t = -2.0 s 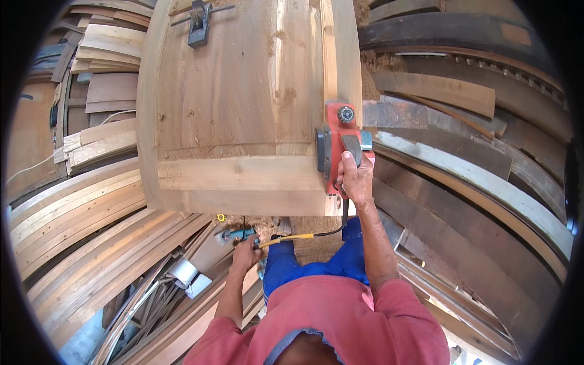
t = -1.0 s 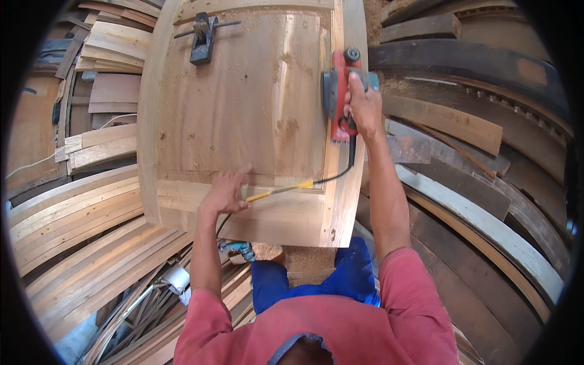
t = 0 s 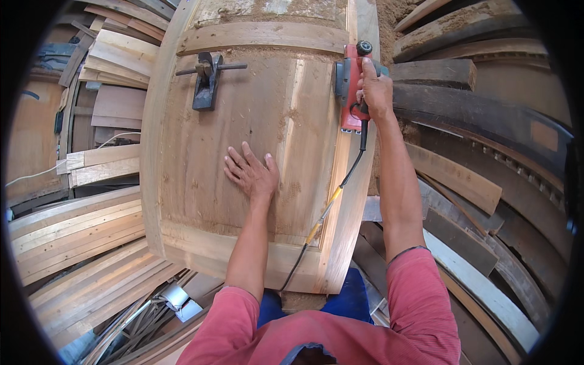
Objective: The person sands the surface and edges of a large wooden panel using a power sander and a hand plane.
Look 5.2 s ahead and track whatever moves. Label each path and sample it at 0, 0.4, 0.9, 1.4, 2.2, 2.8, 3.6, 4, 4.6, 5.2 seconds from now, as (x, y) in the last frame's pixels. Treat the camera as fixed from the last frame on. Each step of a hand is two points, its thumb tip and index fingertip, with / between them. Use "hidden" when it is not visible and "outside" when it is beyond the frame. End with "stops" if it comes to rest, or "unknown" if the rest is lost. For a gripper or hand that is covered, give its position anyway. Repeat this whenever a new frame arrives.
red corded electric planer: (358, 87) (358, 61) (355, 35) (359, 19) (373, 168) (372, 109) (376, 26) (393, 102) (384, 268) (372, 236)
left hand: (267, 158)/(242, 143) (267, 160)/(242, 145) (265, 167)/(240, 150) (265, 169)/(240, 151) (262, 164)/(238, 147) (262, 166)/(237, 149) (265, 169)/(239, 151) (267, 162)/(241, 146) (308, 228)/(278, 196) (313, 253)/(287, 223)
right hand: (364, 59)/(361, 75) (366, 35)/(361, 53) (363, 8)/(361, 21) outside (382, 179)/(377, 189) (383, 100)/(377, 117) outside/(380, 5) (418, 79)/(404, 88) (406, 268)/(394, 271) (388, 240)/(381, 243)

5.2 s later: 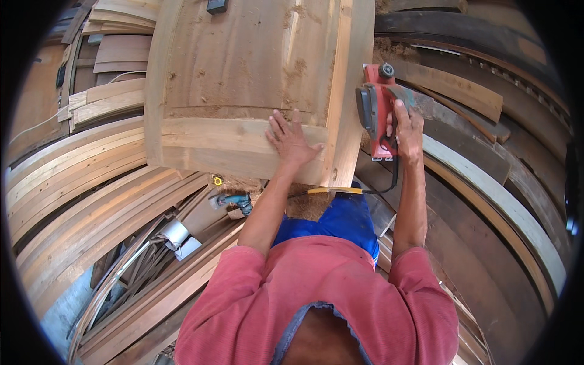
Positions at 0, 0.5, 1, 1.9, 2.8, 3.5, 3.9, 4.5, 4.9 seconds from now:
red corded electric planer: (381, 109) (364, 47) outside outside stops
dark hand plane with crossbar handle: (217, 5) (217, 5) (217, 5) (263, 28) (362, 106) (346, 111) (333, 185) (288, 164) (326, 185)
left hand: (320, 144)/(292, 109) (246, 96)/(218, 91) (246, 101)/(217, 94) (250, 93)/(219, 89) (242, 152)/(207, 157) (248, 158)/(241, 164) (309, 160)/(274, 159) (273, 136)/(249, 123) (314, 156)/(293, 139)
right hand: (397, 101)/(390, 112) (374, 33)/(370, 46) outside outside (399, 119)/(401, 104) (345, 142)/(347, 102) (342, 182)/(324, 165) (294, 177)/(288, 145) (325, 197)/(324, 161)

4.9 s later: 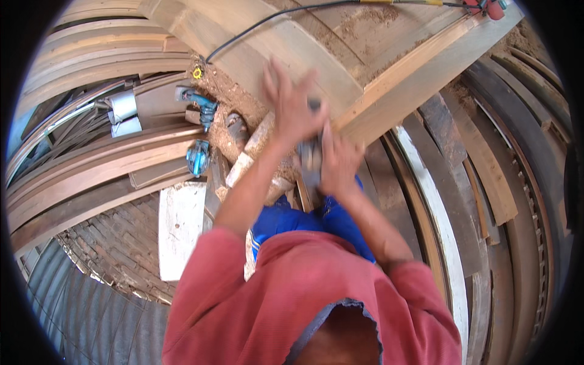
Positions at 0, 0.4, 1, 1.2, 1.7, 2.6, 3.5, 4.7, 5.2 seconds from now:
dark hand plane with crossbar handle: (311, 146) (313, 154) (300, 150) (323, 66) (337, 68) (362, 67) (349, 84) (432, 115) (363, 112)
left hand: (323, 106)/(317, 71) (327, 115)/(324, 81) (324, 115)/(333, 88) (340, 25)/outside (354, 29)/(359, 1) (386, 33)/(383, 1) (366, 52)/(370, 31) (344, 108)/(322, 45) (291, 112)/(286, 70)
right hand: (302, 158)/(330, 120) (299, 171)/(330, 130) (303, 161)/(325, 127) (331, 86)/(345, 46) (350, 89)/(358, 49) (373, 93)/(384, 56) (364, 103)/(371, 71) (426, 126)/(455, 114) (364, 138)/(394, 107)

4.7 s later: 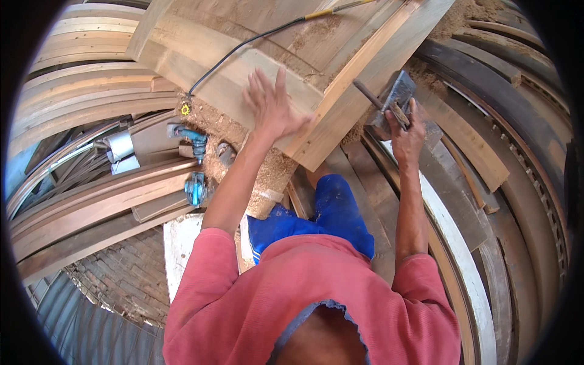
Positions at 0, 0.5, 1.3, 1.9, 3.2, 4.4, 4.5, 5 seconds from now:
dark hand plane with crossbar handle: (393, 104) (330, 118) (352, 96) (286, 162) (292, 84) (316, 138) (320, 131) (378, 139)
left hand: (311, 116)/(280, 67) (266, 130)/(256, 95) (285, 89)/(281, 59) (290, 129)/(291, 111) (303, 47)/(303, 27) (336, 102)/(330, 63) (350, 100)/(350, 65) (327, 116)/(344, 91)
right hand: (386, 114)/(412, 96) (335, 140)/(354, 105) (344, 115)/(364, 83) (280, 180)/(299, 143) (277, 104)/(309, 66) (302, 152)/(338, 124) (306, 141)/(339, 118) (378, 136)/(387, 138)

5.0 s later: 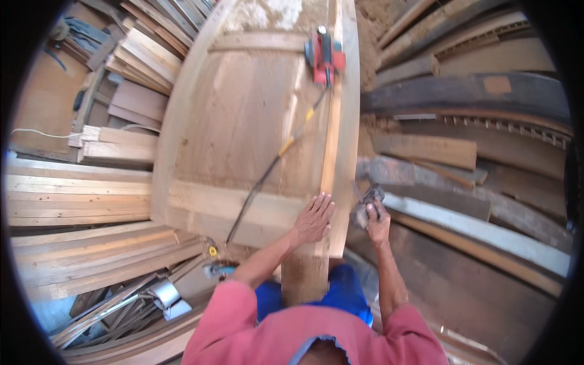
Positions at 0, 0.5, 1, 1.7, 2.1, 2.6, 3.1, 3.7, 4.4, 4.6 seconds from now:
dark hand plane with crossbar handle: (369, 206) (373, 275) (357, 264) (336, 272) (339, 267) (333, 270) (330, 268) (371, 255) (245, 136) (245, 132)
left hand: (328, 214)/(328, 191) (324, 229)/(312, 206) (343, 198)/(352, 182) (345, 194)/(346, 184) (365, 222)/(373, 205) (363, 233)/(368, 222) unknown
right hand: (367, 206)/(374, 201) (382, 268)/(374, 275) (361, 262)/(349, 270) (340, 270)/(333, 270) (342, 266)/(334, 265) (338, 269)/(329, 268) (334, 266)/(326, 269) (367, 258)/(364, 256) (256, 153)/(262, 136) (320, 159)/(332, 145)

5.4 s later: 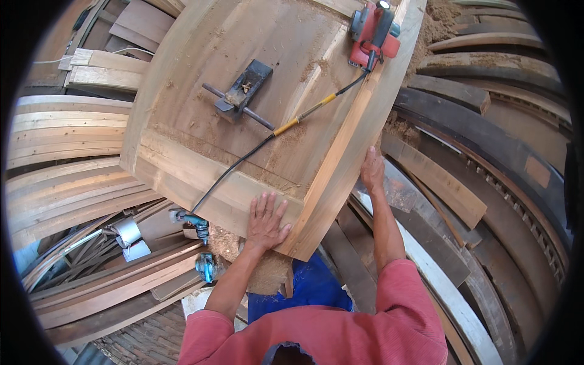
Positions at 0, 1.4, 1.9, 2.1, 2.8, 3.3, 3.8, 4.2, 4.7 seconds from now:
red corded electric planer: (373, 35) (373, 35) (373, 35) (373, 35) (373, 35) (373, 35) (374, 32) (390, 115) (378, 189)
left hand: (288, 227)/(285, 201) (332, 209)/(332, 178) (368, 170)/(368, 135) (372, 164)/(371, 131) (367, 166)/(370, 146) (347, 210)/(350, 181) (344, 212)/(348, 189) (233, 183)/(255, 177) (161, 212)/(175, 202)
right hand: (372, 147)/(365, 156) (377, 161)/(378, 165) (375, 162)/(376, 165) (373, 161)/(375, 164) (376, 159)/(378, 161) (393, 114)/(405, 112) (369, 24)/(373, 24) (404, 114)/(389, 119) (384, 203)/(371, 204)

